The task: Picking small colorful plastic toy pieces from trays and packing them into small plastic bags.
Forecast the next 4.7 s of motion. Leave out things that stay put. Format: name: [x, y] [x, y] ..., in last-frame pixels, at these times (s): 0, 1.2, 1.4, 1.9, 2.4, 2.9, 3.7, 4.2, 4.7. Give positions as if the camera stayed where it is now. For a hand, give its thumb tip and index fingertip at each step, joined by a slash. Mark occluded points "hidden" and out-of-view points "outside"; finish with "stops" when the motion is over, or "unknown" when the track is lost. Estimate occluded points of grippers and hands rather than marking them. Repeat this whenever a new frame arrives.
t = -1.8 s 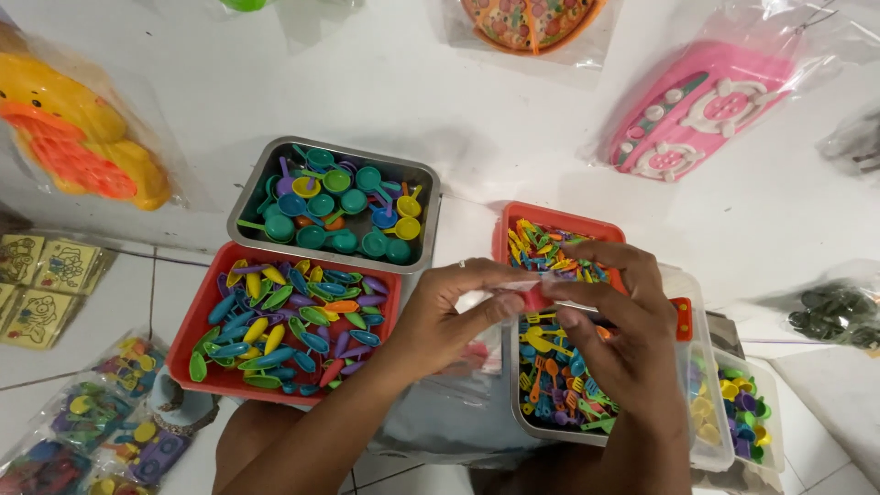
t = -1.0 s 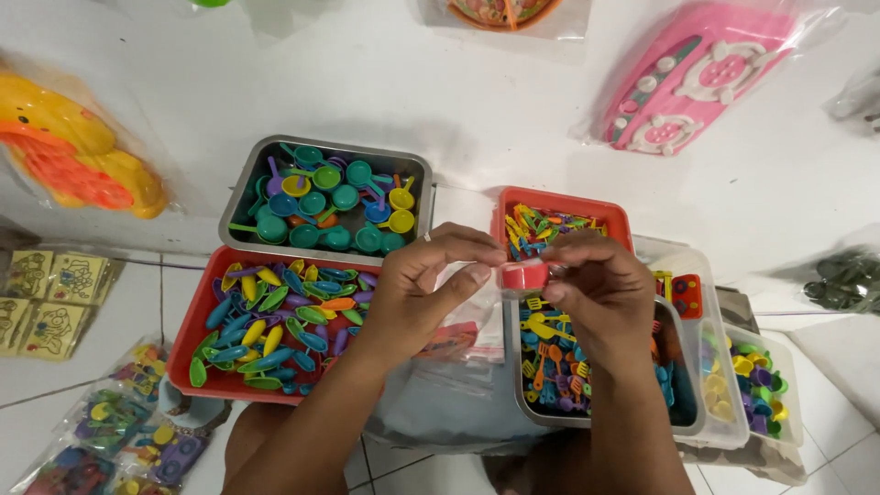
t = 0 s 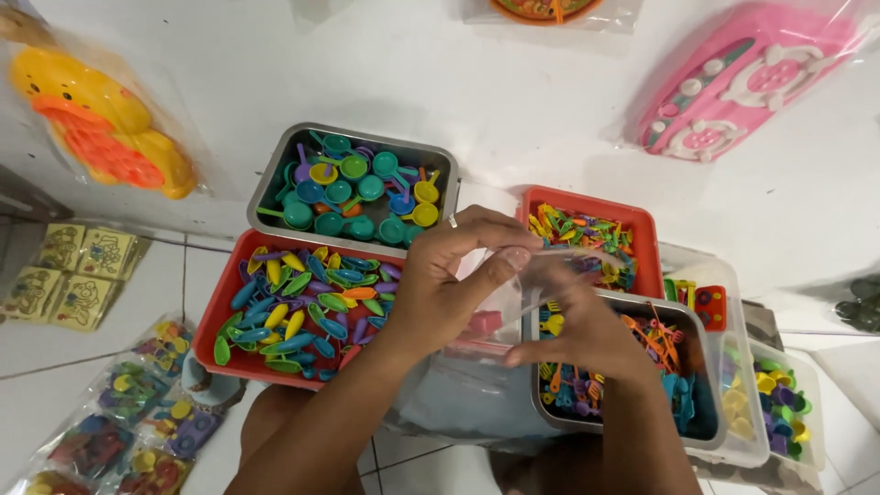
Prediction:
clear plastic bag with orange toy pieces: [498, 292] [541, 276] [538, 277] [556, 272] [229, 202] [165, 206] [313, 177] [543, 265] [551, 293]
small red toy cup: [484, 325] [546, 286] [549, 287] [558, 289] [228, 182] [168, 197] [327, 187] [523, 293] [524, 304]
green toy frying pan: [353, 166] [353, 166] [353, 166] [353, 166] [353, 166] [353, 166] [409, 167] [703, 241] [674, 269]
left hand: [519, 258]/[539, 244] [483, 296]/[477, 289] [500, 312]/[505, 288] [551, 307]/[547, 270] [227, 207]/[209, 179] [172, 216]/[156, 202] [330, 207]/[316, 175] [512, 310]/[504, 289] [512, 317]/[513, 295]
right hand: [503, 365]/[514, 286] [563, 299]/[572, 284] [562, 304]/[561, 291] [615, 257]/[587, 254] [404, 227]/[405, 202] [360, 176]/[363, 164] [399, 184]/[397, 162] [735, 246]/[756, 238] [689, 293]/[719, 275]

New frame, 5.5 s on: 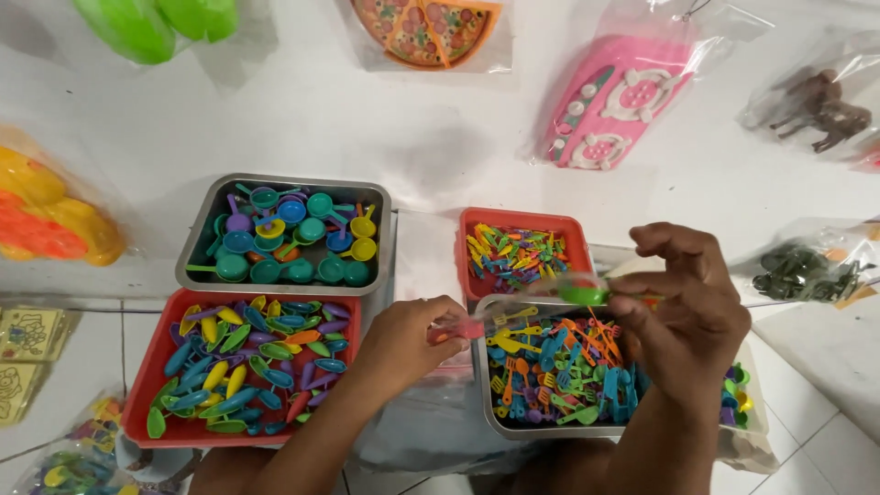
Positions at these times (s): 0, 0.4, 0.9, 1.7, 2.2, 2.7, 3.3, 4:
clear plastic bag with orange toy pieces: [502, 309] [509, 309] [506, 299] [487, 318] [486, 324] [425, 294] [189, 267] [156, 271]
small red toy cup: [470, 330] [471, 331] [469, 329] [488, 351] [492, 365] [438, 303] [188, 244] [167, 267]
green toy frying pan: [584, 292] [582, 287] [544, 283] [499, 289] [482, 338] [391, 303] [142, 266] [127, 281]
left hand: [459, 347]/[462, 322] [459, 346]/[461, 323] [461, 347]/[460, 326] [479, 371]/[482, 342] [476, 381]/[483, 346] [434, 327]/[427, 289] [186, 254]/[169, 232] [161, 279]/[150, 254]
right hand: [609, 305]/[621, 286] [599, 301]/[612, 278] [562, 297]/[573, 276] [515, 283]/[513, 269] [524, 291]/[529, 247] [448, 329]/[446, 288] [380, 343]/[366, 321] [288, 365]/[281, 345]

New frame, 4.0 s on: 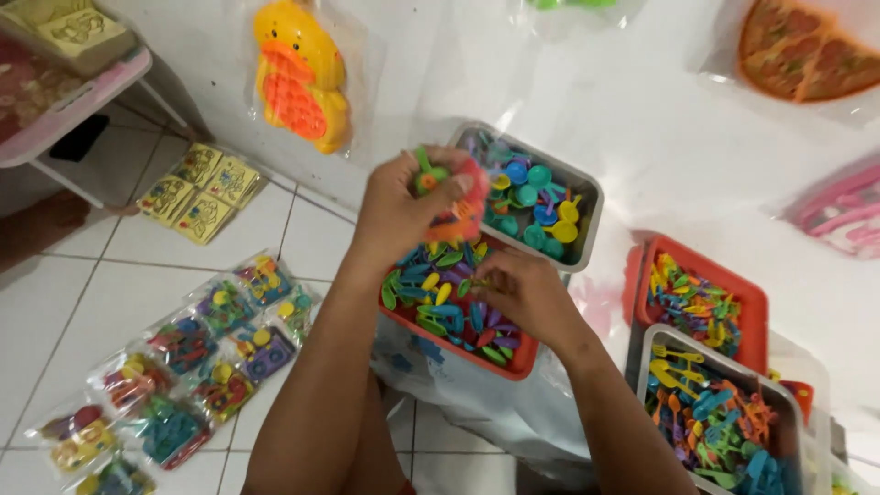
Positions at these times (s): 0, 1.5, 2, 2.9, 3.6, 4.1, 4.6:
clear plastic bag with orange toy pieces: [461, 179] [657, 281] [650, 286] [659, 289] [629, 267] [628, 280] [644, 257]
small red toy cup: [470, 179] [615, 316] [610, 316] [613, 318] [625, 301] [633, 324] [649, 298]
green toy frying pan: [429, 176] [585, 289] [581, 292] [584, 292] [593, 268] [600, 288] [614, 267]
pair of green oval toy pieces: [480, 282] [837, 221] [783, 251] [722, 273] [614, 273] [616, 294] [630, 270]
left hand: [464, 186]/[461, 163] [608, 330]/[622, 294] [606, 333]/[618, 294] [607, 331]/[621, 295] [614, 294]/[603, 290] [622, 316]/[625, 303] [642, 292]/[640, 275]
right hand: [478, 299]/[480, 280] [837, 248]/outside [795, 262]/[818, 242] [762, 282]/[766, 259] [608, 310]/[631, 280] [703, 355]/[723, 330] [674, 317]/[683, 293]

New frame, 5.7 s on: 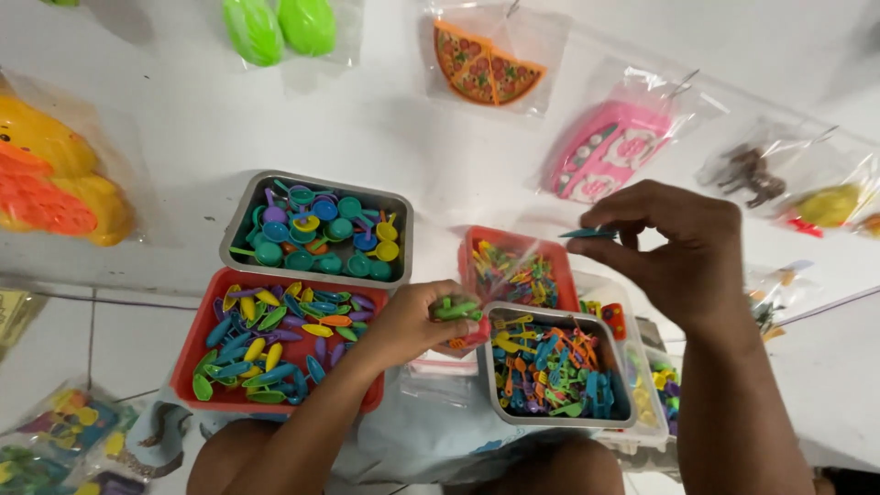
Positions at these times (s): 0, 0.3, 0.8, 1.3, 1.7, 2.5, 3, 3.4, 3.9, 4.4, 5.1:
clear plastic bag with orange toy pieces: [495, 292] [492, 290] [490, 291] [491, 290] [492, 292] [494, 289] [492, 294] [494, 288] [499, 283] [481, 298] [480, 312]
pair of green oval toy pieces: [466, 308] [463, 312] [461, 312] [458, 307] [459, 310] [459, 310] [461, 314] [459, 311] [457, 318] [456, 324] [456, 334]
pair of small blue toy utensils: [588, 234] [554, 234] [547, 246] [546, 255] [550, 244] [551, 256] [534, 271] [552, 249] [549, 253] [525, 272] [523, 272]
left hand: [468, 330]/[472, 305] [467, 334]/[473, 304] [463, 335]/[468, 302] [462, 330]/[467, 300] [463, 333]/[468, 300] [467, 334]/[470, 302] [466, 338]/[466, 312] [474, 327]/[483, 305] [480, 320]/[482, 289] [475, 292]/[484, 282] [483, 307]/[492, 297]
right hand: [573, 246]/[591, 223] [566, 241]/[559, 220] [566, 256]/[553, 232] [571, 267]/[559, 244] [570, 249]/[565, 231] [580, 261]/[559, 239] [559, 281]/[542, 268] [575, 252]/[568, 233] [565, 242]/[557, 232] [546, 264]/[535, 253] [543, 262]/[537, 261]

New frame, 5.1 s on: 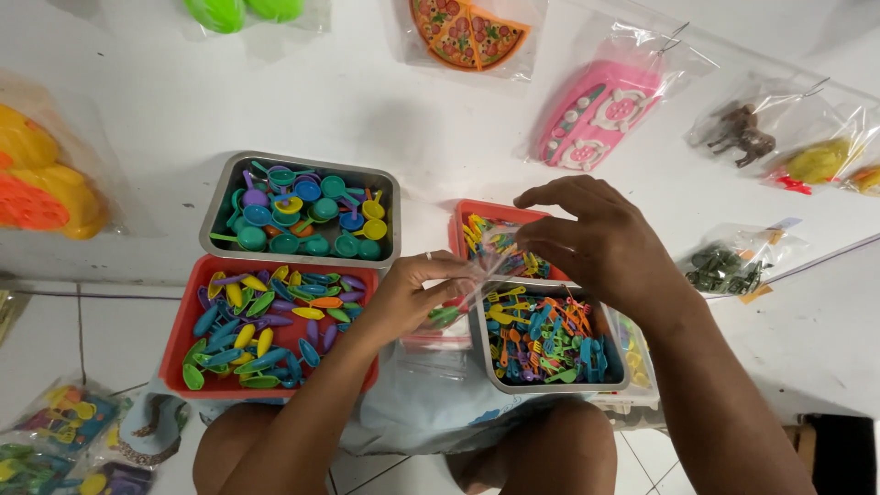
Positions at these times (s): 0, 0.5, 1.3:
pair of small blue toy utensils: [506, 247] [498, 259] [488, 267]
right hand: [527, 236]/[520, 235] [518, 256]/[512, 250] [509, 261]/[505, 256]

